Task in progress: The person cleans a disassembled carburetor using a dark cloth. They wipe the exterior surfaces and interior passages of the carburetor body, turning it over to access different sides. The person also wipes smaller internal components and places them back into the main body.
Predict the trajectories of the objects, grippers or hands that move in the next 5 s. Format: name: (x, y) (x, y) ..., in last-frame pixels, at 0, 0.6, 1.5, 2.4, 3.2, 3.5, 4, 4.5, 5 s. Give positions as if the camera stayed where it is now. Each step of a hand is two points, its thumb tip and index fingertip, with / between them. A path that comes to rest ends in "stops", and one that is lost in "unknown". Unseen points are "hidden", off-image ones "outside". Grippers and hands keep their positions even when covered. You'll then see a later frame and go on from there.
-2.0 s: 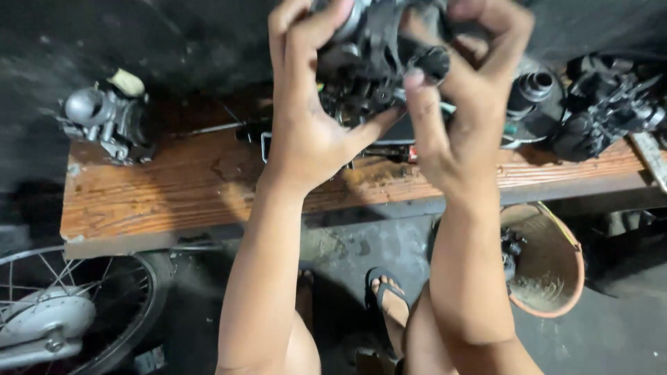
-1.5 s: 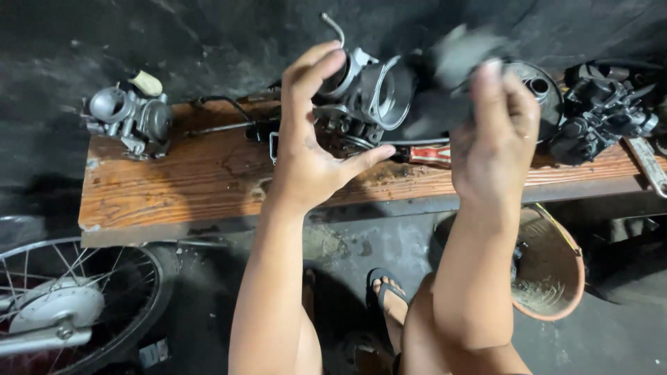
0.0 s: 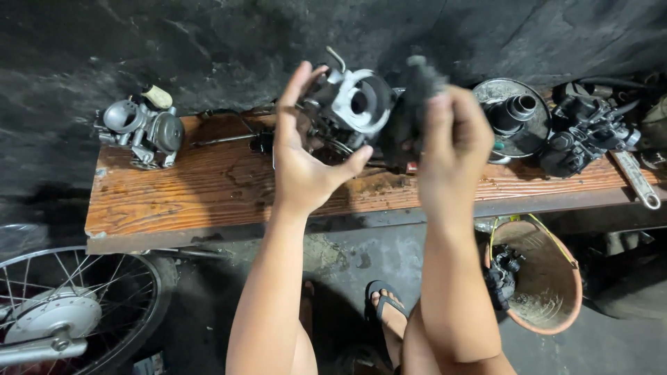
silver carburetor body: (346, 109) (326, 96) (345, 114) (319, 112) (300, 114) (311, 135) (305, 135) (303, 136) (311, 135)
dark gray cloth: (417, 99) (375, 100) (406, 123) (367, 124) (435, 93) (342, 119) (407, 120) (375, 158) (347, 137)
left hand: (369, 146)/(306, 69) (341, 135)/(315, 98) (358, 152)/(315, 82) (351, 143)/(305, 86) (287, 160)/(290, 89) (309, 149)/(313, 87) (270, 151)/(303, 78) (273, 148)/(293, 76) (280, 143)/(295, 120)
right hand: (440, 97)/(425, 102) (365, 132)/(378, 96) (386, 125)/(420, 100) (370, 136)/(369, 125) (452, 120)/(447, 110) (358, 139)/(332, 125) (423, 111)/(429, 112) (394, 128)/(379, 127) (356, 147)/(352, 154)

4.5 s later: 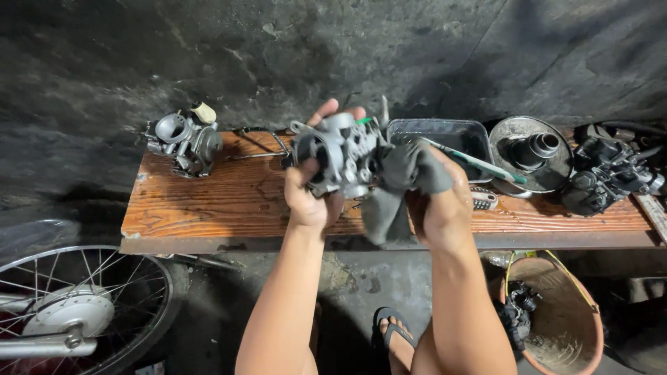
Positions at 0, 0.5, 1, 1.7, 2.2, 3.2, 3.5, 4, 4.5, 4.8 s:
silver carburetor body: (338, 156) (341, 156) (310, 154) (304, 150) (316, 139) (349, 163) (320, 148) (316, 142) (446, 130) (465, 125)
dark gray cloth: (401, 182) (377, 160) (388, 193) (354, 186) (360, 186) (402, 152) (382, 161) (354, 192) (406, 175) (397, 162)
left hand: (310, 165)/(332, 102) (312, 161)/(327, 141) (278, 155)/(312, 130) (288, 147)/(305, 130) (314, 139)/(321, 123) (338, 155)/(319, 131) (273, 144)/(316, 126) (290, 138)/(320, 131) (413, 197)/(395, 119) (398, 162)/(402, 132)
right hand: (421, 155)/(407, 154) (385, 170)/(381, 176) (406, 172)/(391, 182) (369, 175)/(358, 192) (354, 177)/(360, 210) (402, 144)/(396, 146) (383, 151)/(390, 149) (392, 160)/(405, 131) (495, 125)/(437, 101) (513, 116)/(459, 99)

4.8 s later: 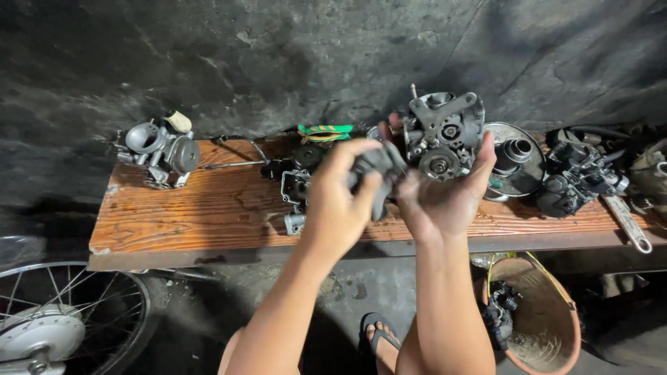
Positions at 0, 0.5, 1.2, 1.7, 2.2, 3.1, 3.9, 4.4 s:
silver carburetor body: (443, 135) (389, 155) (396, 147) (409, 147) (399, 144) (405, 183) (418, 172) (416, 173)
dark gray cloth: (377, 172) (360, 182) (328, 153) (394, 158) (403, 188) (361, 199) stops
left hand: (378, 172)/(381, 142) (380, 179)/(339, 120) (328, 153)/(318, 138) (382, 170)/(385, 153) (402, 203)/(400, 188) (354, 206)/(361, 181) (348, 206)/(374, 171) (369, 189)/(361, 178)
right hand: (488, 126)/(436, 109) (406, 149)/(374, 139) (443, 132)/(391, 116) (459, 131)/(397, 120) (451, 125)/(375, 135) (432, 170)/(381, 152) (451, 153)/(397, 142) (448, 157)/(399, 145)

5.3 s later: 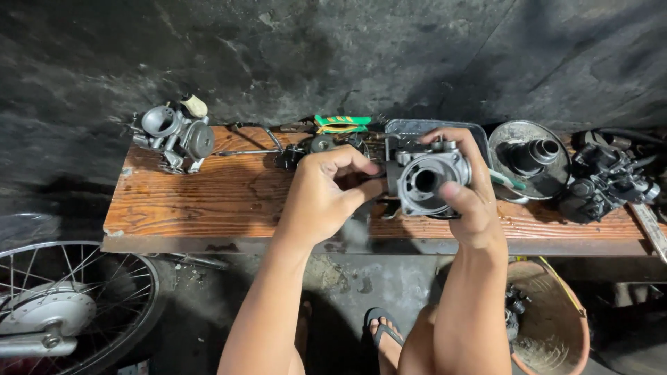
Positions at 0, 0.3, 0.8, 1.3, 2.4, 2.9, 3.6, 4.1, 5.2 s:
silver carburetor body: (427, 180) (434, 173) (454, 165) (431, 169) (535, 155) (561, 154) (556, 156) (549, 154) (419, 170)
dark gray cloth: (365, 187) (374, 188) (364, 155) (368, 175) (416, 127) (458, 111) (455, 106) (474, 105) (354, 197)
left hand: (387, 183)/(379, 173) (383, 184)/(391, 181) (354, 155)/(336, 144) (381, 163)/(373, 142) (421, 102)/(422, 122) (467, 46)/(442, 115) (451, 89)/(442, 114) (472, 61)/(477, 115) (365, 193)/(379, 181)
right hand: (442, 193)/(429, 138) (465, 175)/(429, 136) (505, 145)/(464, 132) (465, 150)/(418, 139) (597, 151)/(518, 128) (622, 150)/(544, 123) (619, 152)/(540, 127) (619, 151)/(561, 129) (456, 153)/(413, 141)

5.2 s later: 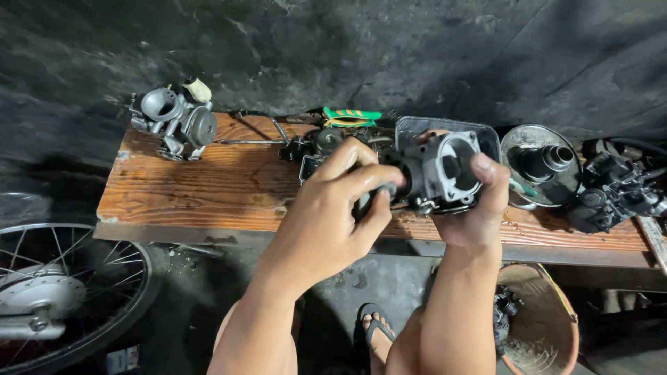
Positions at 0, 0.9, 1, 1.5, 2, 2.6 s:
silver carburetor body: (440, 173) (446, 180) (450, 187) (429, 187) (443, 185) (447, 180)
dark gray cloth: (373, 198) (386, 197) (382, 199) (368, 193) (390, 196) (397, 204)
left hand: (385, 194)/(401, 183) (408, 193)/(405, 180) (412, 205)/(389, 184) (375, 193)/(372, 202) (402, 191)/(396, 193) (427, 222)/(413, 194)
right hand: (481, 157)/(434, 142) (485, 164)/(436, 146) (492, 170)/(436, 151) (463, 163)/(423, 161) (481, 158)/(437, 156) (484, 158)/(444, 152)

